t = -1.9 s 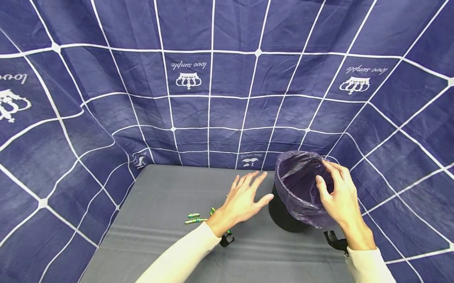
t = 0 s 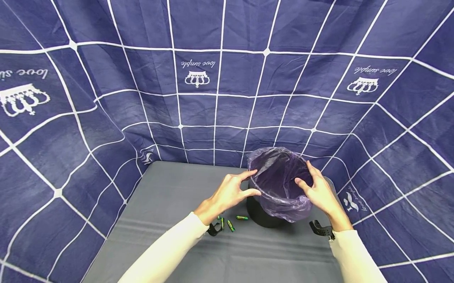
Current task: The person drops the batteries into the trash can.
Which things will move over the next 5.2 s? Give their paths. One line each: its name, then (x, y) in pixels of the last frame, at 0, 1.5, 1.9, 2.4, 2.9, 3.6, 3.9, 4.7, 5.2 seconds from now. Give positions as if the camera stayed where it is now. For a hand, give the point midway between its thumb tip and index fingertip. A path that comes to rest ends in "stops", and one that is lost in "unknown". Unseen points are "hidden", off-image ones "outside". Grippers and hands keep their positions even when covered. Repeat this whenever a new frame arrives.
green and gold battery: (197, 216) (197, 216) (197, 216) (198, 215) (199, 217) (205, 201) (213, 194) (230, 172) (251, 156)
left hand: (257, 184) (207, 204) (188, 216) (193, 222) (192, 223) (201, 205) (208, 198) (227, 176) (248, 160)

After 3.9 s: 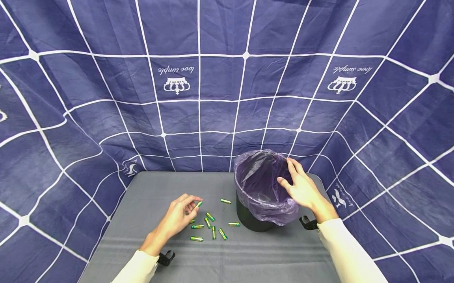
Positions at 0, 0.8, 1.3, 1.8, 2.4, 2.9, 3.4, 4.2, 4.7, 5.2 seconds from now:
green and gold battery: (199, 205) (215, 181) (234, 163) (253, 156) (262, 156) hidden hidden hidden hidden hidden
left hand: (196, 208) (214, 184) (234, 165) (253, 159) (263, 157) (256, 159) (239, 168) (207, 205) (200, 235) (198, 243)

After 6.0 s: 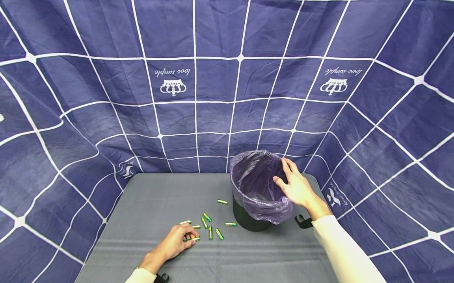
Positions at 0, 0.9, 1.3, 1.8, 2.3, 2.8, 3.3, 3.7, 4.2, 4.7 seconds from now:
green and gold battery: (194, 239) (203, 217) (210, 199) (222, 175) (240, 158) (255, 154) hidden hidden hidden hidden
left hand: (193, 244) (201, 221) (209, 202) (221, 177) (240, 158) (256, 154) (250, 159) (238, 163) (222, 175) (215, 191)

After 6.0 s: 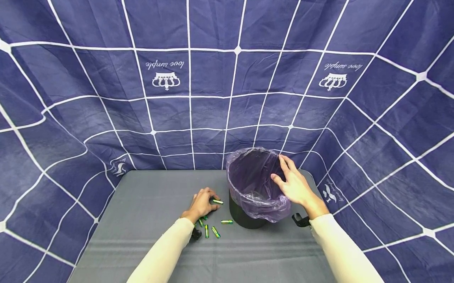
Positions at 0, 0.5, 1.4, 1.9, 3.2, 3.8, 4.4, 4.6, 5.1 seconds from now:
green and gold battery: (218, 201) (218, 203) (214, 198) (211, 194) (218, 179) (233, 163) (257, 157) (260, 157) hidden
left hand: (216, 206) (216, 207) (212, 202) (209, 198) (216, 182) (230, 165) (253, 158) (257, 157) (251, 162)

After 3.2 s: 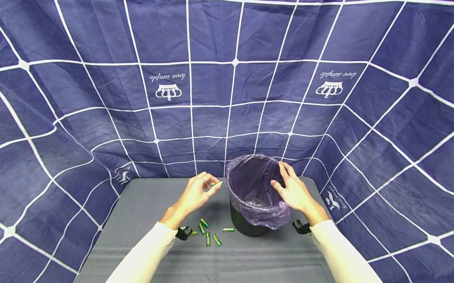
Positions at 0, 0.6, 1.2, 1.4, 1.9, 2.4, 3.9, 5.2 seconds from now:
green and gold battery: (217, 184) (230, 167) (253, 161) (256, 161) hidden hidden hidden hidden
left hand: (216, 188) (229, 171) (252, 163) (255, 163) (249, 168) (239, 177) (221, 221) (226, 237)

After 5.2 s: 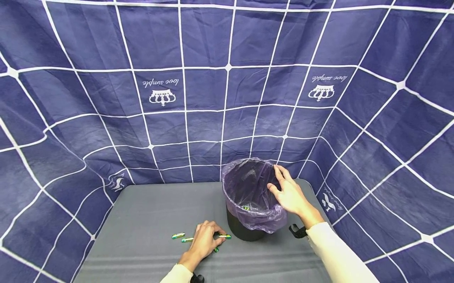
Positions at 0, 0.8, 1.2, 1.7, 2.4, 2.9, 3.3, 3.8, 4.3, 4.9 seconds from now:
green and gold battery: (225, 237) (222, 225) (215, 217) (208, 196) (210, 171) (229, 155) (244, 154) hidden hidden hidden
left hand: (223, 242) (219, 230) (213, 222) (207, 199) (209, 171) (228, 155) (243, 154) (245, 159) (232, 166) (213, 182)

